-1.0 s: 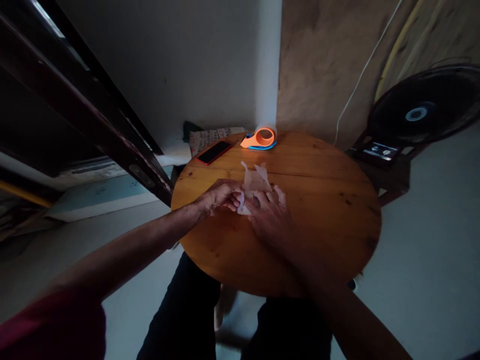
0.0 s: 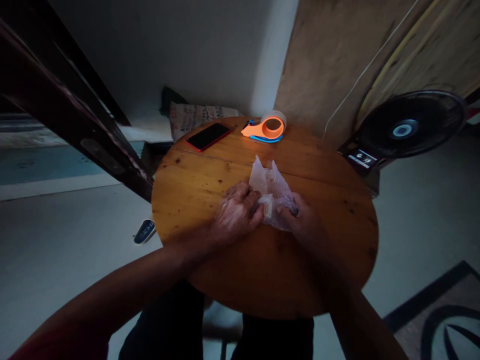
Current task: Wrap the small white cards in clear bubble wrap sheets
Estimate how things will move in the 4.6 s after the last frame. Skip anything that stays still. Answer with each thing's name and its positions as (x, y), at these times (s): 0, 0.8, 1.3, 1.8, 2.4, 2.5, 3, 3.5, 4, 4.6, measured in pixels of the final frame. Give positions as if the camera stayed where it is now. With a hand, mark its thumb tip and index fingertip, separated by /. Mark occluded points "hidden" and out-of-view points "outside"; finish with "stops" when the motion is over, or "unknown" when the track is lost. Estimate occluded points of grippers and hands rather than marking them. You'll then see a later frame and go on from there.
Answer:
clear bubble wrap sheet: (270, 196) (260, 189) (261, 188) (263, 189) (264, 192) (264, 193) (264, 192) stops
left hand: (263, 207)/(261, 198) (263, 208)/(266, 204) (267, 205)/(263, 190) (262, 208)/(265, 199) (261, 210)/(264, 199) (260, 209)/(264, 200) (262, 209)/(266, 188) (262, 208)/(269, 198) (263, 209)/(270, 201) (260, 207)/(265, 193)
right hand: (280, 207)/(280, 200) (278, 205)/(274, 191) (266, 221)/(269, 189) (290, 201)/(285, 193) (267, 183)/(265, 181) (274, 180)/(270, 180) (270, 184)/(269, 184) (274, 176)/(273, 172) (266, 178)/(270, 183) (272, 188)/(273, 190)

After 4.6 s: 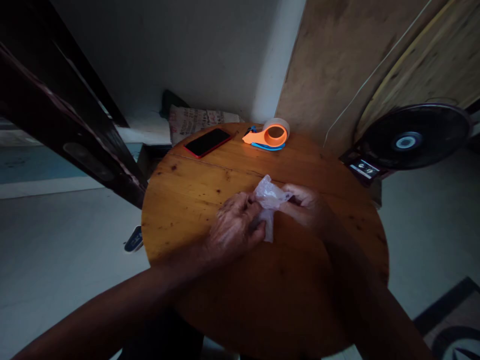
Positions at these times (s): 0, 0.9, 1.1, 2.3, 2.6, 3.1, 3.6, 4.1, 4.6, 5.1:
clear bubble wrap sheet: (269, 204) (254, 224) (257, 228) (256, 214) (255, 217) (256, 220) (255, 215) stops
left hand: (261, 223)/(266, 208) (257, 228)/(262, 221) (253, 236)/(268, 217) (261, 212)/(259, 202) (259, 206)/(261, 201) (259, 207)/(260, 205) (257, 208)/(258, 197) (255, 206)/(257, 195) (255, 209)/(256, 200) (256, 209)/(257, 201)
right hand: (274, 204)/(276, 206) (265, 236)/(257, 228) (270, 232)/(258, 224) (257, 227)/(251, 199) (258, 220)/(250, 201) (261, 218)/(251, 212) (255, 225)/(252, 200) (261, 222)/(252, 197) (260, 220)/(250, 201) (259, 221)/(253, 202)

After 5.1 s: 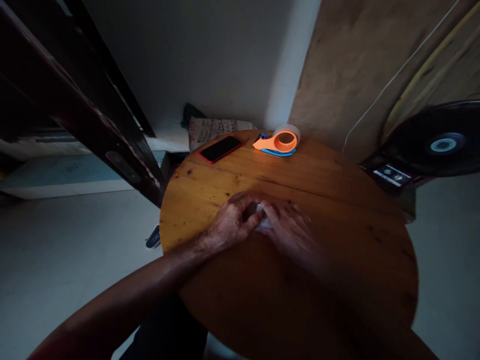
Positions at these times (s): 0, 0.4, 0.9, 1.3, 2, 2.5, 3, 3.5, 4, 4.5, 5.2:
left hand: (262, 213)/(263, 205) (261, 212)/(263, 203) (262, 212)/(263, 203) (262, 212)/(263, 202) (261, 214)/(266, 208) (258, 214)/(266, 207) (258, 214)/(264, 200) (242, 195)/(241, 183) (255, 208)/(257, 196) (252, 211)/(255, 192) (255, 217)/(261, 194)
right hand: (266, 226)/(260, 206) (262, 225)/(260, 209) (263, 224)/(259, 207) (270, 224)/(267, 196) (271, 225)/(268, 212) (271, 226)/(269, 200) (273, 220)/(267, 207) (278, 220)/(279, 190) (276, 225)/(272, 193) (279, 229)/(278, 191) (274, 209)/(272, 204)

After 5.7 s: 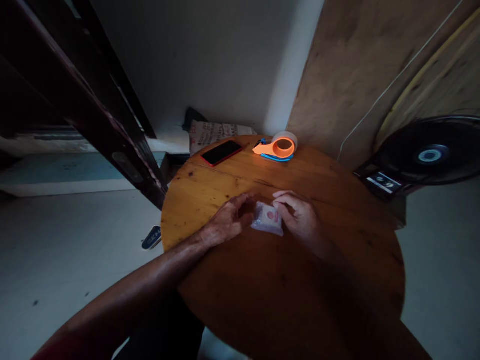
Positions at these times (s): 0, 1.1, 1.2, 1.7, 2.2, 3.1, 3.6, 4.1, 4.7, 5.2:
clear bubble wrap sheet: (268, 218) (266, 239) (266, 239) (264, 238) (268, 224) (273, 222) (266, 215) (272, 215) (269, 218) (263, 241)
small white card pack with red logo: (269, 215) hidden hidden hidden (270, 233) stops
left hand: (255, 216)/(259, 197) (268, 229)/(273, 207) (268, 227)/(271, 207) (263, 220)/(268, 205) (262, 218)/(267, 215) (266, 223)/(261, 210) (248, 197)/(242, 204) (254, 212)/(259, 203) (245, 205)/(245, 205) (245, 247)/(255, 242)
right hand: (278, 203)/(272, 207) (302, 185)/(296, 188) (300, 186)/(296, 187) (283, 211)/(278, 197) (294, 193)/(298, 176) (299, 212)/(280, 208) (301, 210)/(291, 210) (296, 212)/(292, 213) (292, 239)/(286, 253) (288, 250)/(287, 255)

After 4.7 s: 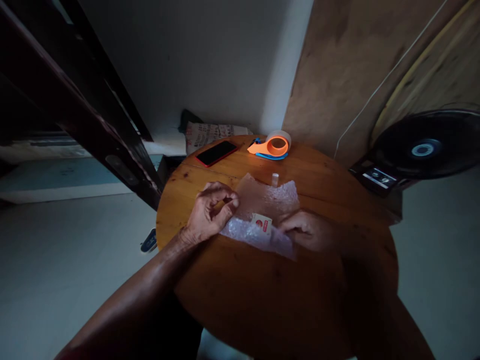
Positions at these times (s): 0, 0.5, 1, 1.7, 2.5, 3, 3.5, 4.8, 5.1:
clear bubble wrap sheet: (261, 215) (256, 238) (253, 238) (253, 238) (253, 238) (253, 238) hidden (275, 212) (276, 211)
left hand: (237, 203)/(238, 203) (238, 244)/(248, 239) (239, 224)/(249, 214) (243, 228)/(253, 220) (248, 229)/(258, 216) (247, 227)/(255, 220) unknown
right hand: (285, 235)/(279, 249) (282, 247)/(282, 251) (273, 236)/(277, 225) (271, 226)/(268, 219) (270, 233)/(263, 212) (269, 227)/(264, 218) (271, 232)/(260, 212) unknown

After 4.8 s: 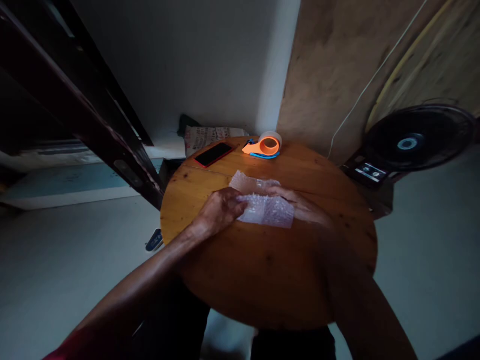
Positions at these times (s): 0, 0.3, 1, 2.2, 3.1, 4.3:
clear bubble wrap sheet: (263, 203) (264, 202) (262, 209) (262, 211) (248, 234) (253, 236)
left hand: (247, 204)/(244, 202) (256, 199)/(246, 201) (258, 205)/(250, 205) (252, 203)/(247, 205) (241, 214)/(252, 211) (223, 265)/(242, 235)

